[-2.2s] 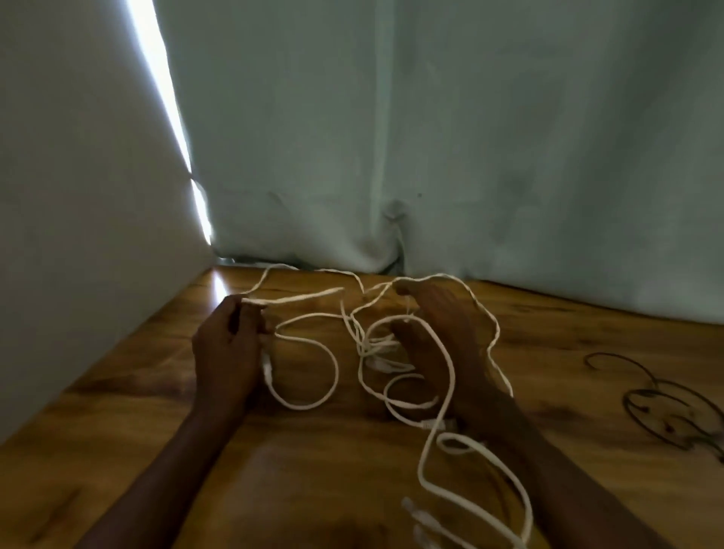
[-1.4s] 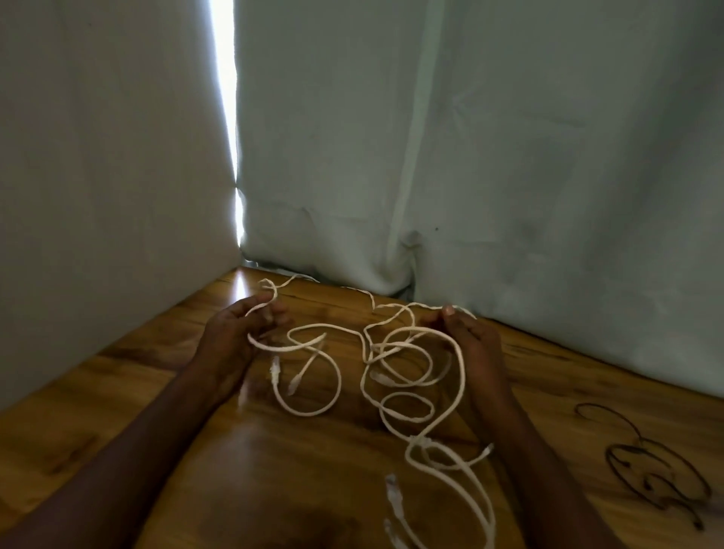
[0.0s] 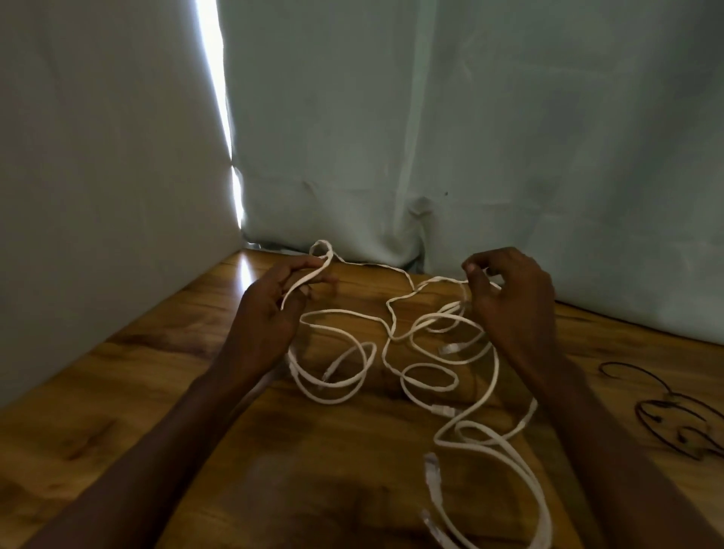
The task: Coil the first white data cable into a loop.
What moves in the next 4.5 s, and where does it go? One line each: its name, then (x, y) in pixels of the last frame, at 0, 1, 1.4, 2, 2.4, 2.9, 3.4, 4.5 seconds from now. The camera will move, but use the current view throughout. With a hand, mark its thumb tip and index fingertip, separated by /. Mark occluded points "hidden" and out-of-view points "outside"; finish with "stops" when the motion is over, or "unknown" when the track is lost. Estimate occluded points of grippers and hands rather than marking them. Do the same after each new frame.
white data cable: (373, 265) (363, 240) (325, 280) (336, 306) (348, 253) (388, 289) (379, 275) (394, 279)
left hand: (307, 286)/(320, 263) (257, 257)/(291, 249) (234, 238)/(254, 237) (309, 225)/(314, 241) (365, 259)/(342, 304) (385, 283)/(357, 325) (376, 261)/(362, 297) (374, 274)/(379, 298)
right hand: (474, 264)/(467, 265) (462, 253)/(461, 245) (383, 307)/(370, 295) (367, 327)/(354, 314) (369, 317)/(354, 310) (427, 266)/(417, 264) (402, 280)/(393, 275) (434, 242)/(428, 252)

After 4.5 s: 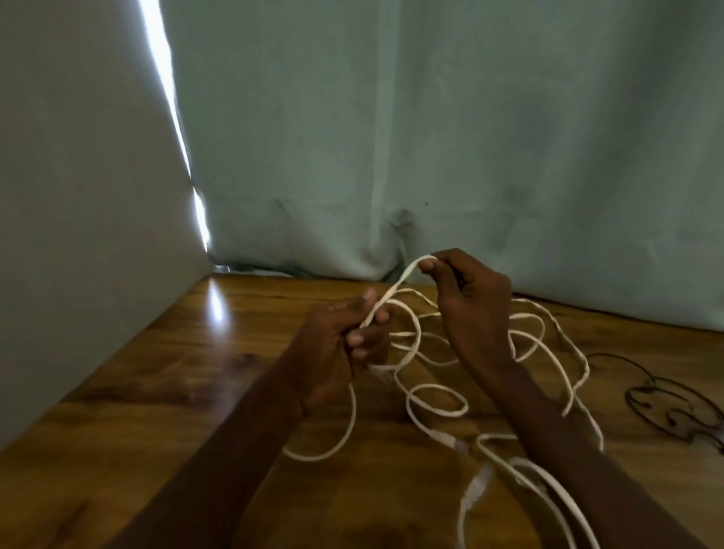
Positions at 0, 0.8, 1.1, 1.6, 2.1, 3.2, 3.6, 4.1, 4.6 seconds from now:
white data cable: (394, 297) (350, 261) (330, 269) (344, 332) (398, 312) (387, 288) (391, 288) (342, 275) (364, 331)
left hand: (373, 294)/(383, 320) (324, 269)/(323, 257) (306, 264)/(294, 269) (331, 241)/(345, 264) (391, 251)/(391, 309) (389, 267)/(397, 307) (376, 261)/(387, 282) (320, 246)/(327, 253) (357, 256)/(364, 279)
right hand: (430, 255)/(424, 266) (404, 286)/(407, 307) (370, 326)/(359, 310) (344, 341)/(338, 337) (404, 277)/(404, 273) (402, 287)/(405, 291) (411, 271)/(401, 289) (371, 326)/(372, 333) (366, 338)/(360, 333)

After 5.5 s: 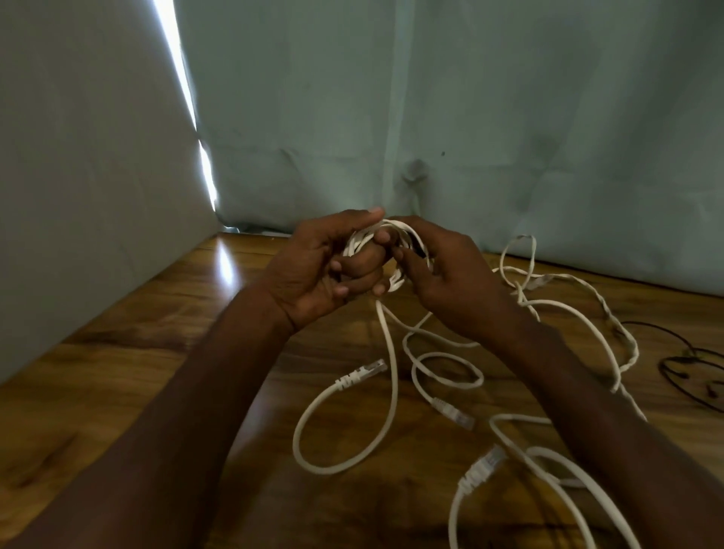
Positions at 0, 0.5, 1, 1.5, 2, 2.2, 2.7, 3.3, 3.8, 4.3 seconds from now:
white data cable: (382, 240) (346, 210) (310, 220) (378, 261) (378, 254) (380, 260) (322, 219) (355, 218) (386, 269) (399, 261)
left hand: (379, 216)/(383, 249) (324, 194)/(300, 206) (290, 175)/(323, 173) (382, 230)/(378, 273) (369, 205)/(363, 257) (356, 202)/(363, 264) (302, 201)/(291, 212) (364, 204)/(382, 236) (385, 213)/(395, 288) (393, 219)/(386, 261)
right hand: (398, 245)/(379, 223) (402, 250)/(403, 268) (384, 298)/(356, 277) (393, 249)/(397, 245) (385, 259)/(384, 230) (396, 259)/(386, 231) (413, 266)/(399, 257) (408, 268)/(368, 252) (413, 240)/(410, 236) (428, 219)/(407, 232)

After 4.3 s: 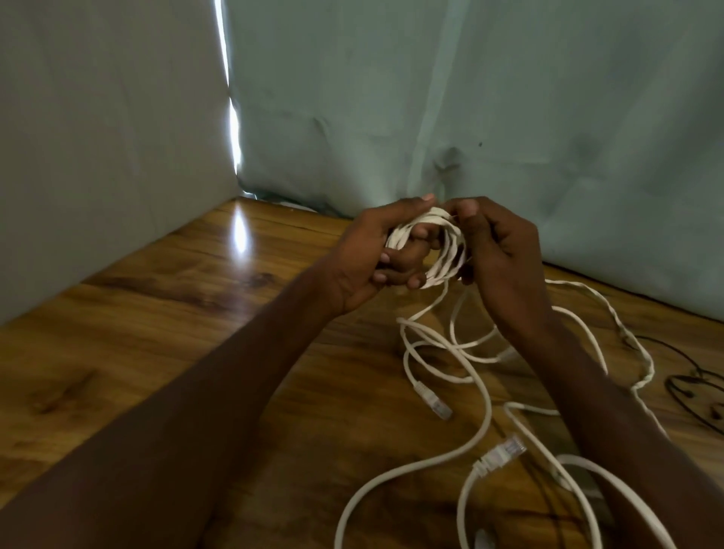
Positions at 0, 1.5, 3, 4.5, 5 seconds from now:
white data cable: (430, 243) (358, 204) (409, 256) (434, 256) (434, 252)
left hand: (429, 200)/(419, 240) (337, 157)/(366, 196) (420, 195)/(437, 257) (441, 227)/(463, 256) (429, 210)/(427, 227)
right hand: (466, 204)/(441, 215) (393, 265)/(415, 307) (425, 227)/(426, 220) (472, 206)/(453, 226) (467, 197)/(451, 226)

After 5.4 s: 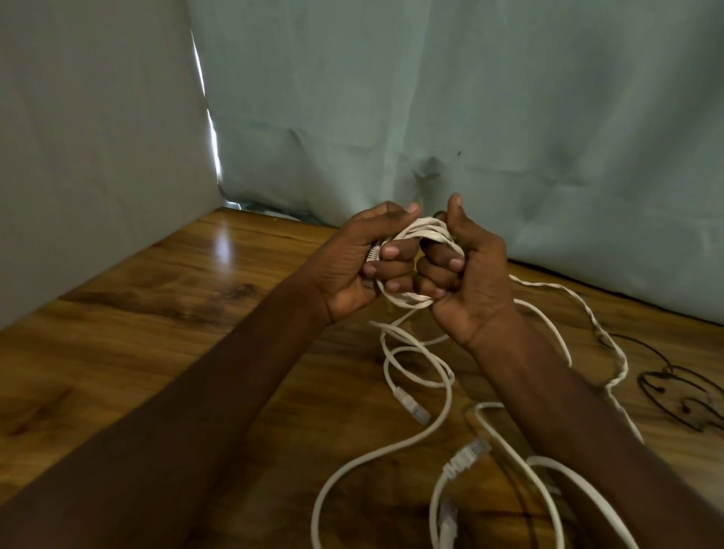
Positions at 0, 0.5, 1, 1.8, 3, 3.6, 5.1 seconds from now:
white data cable: (416, 255) (400, 267) (406, 265) (401, 257) (423, 250) (484, 230) (553, 312)
black zip tie: (645, 344) (645, 344) (645, 344) (645, 344) (645, 344) (645, 344) (620, 338)
left hand: (414, 213)/(403, 230) (392, 216)/(390, 238) (396, 222)/(386, 237) (388, 209)/(405, 238) (421, 217)/(437, 242) (465, 179)/(465, 220) (530, 264)/(538, 310)
right hand: (454, 200)/(442, 233) (436, 225)/(430, 230) (461, 225)/(453, 218) (434, 226)/(412, 231) (447, 231)/(440, 214) (549, 184)/(541, 174) (649, 345)/(650, 331)

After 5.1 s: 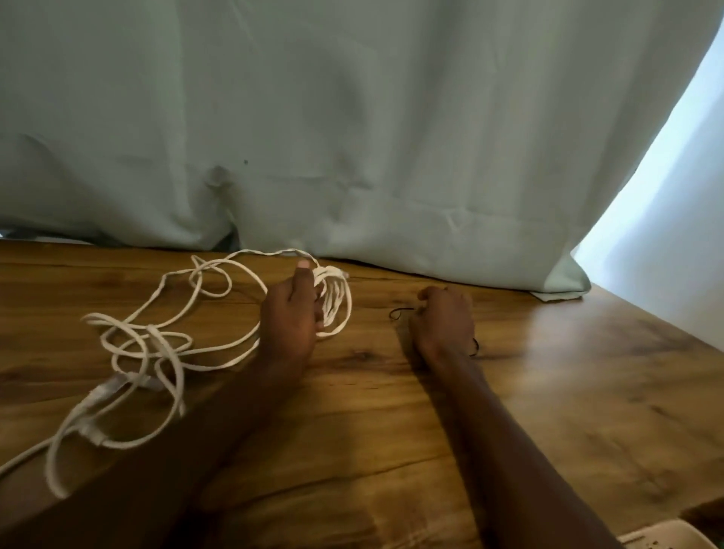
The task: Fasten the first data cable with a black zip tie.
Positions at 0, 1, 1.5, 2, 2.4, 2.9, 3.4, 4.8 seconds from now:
white data cable: (331, 299) (255, 251) (257, 248) (241, 240) (251, 234) (278, 245) (271, 257) (235, 249)
black zip tie: (402, 310) (301, 242) (265, 251) (279, 235) (250, 270) (285, 265) (270, 275) (220, 237)
left hand: (303, 260)/(322, 299) (220, 205)/(246, 255) (228, 211)/(232, 226) (198, 200)/(211, 217) (213, 201)/(222, 224) (267, 223)/(259, 238) (274, 233)/(272, 251) (207, 219)/(222, 218)
right hand: (419, 311)/(422, 300) (300, 247)/(295, 242) (275, 258)/(266, 249) (280, 255)/(279, 243) (248, 277)/(245, 266) (277, 263)/(266, 258) (276, 250)/(268, 252) (245, 254)/(241, 254)

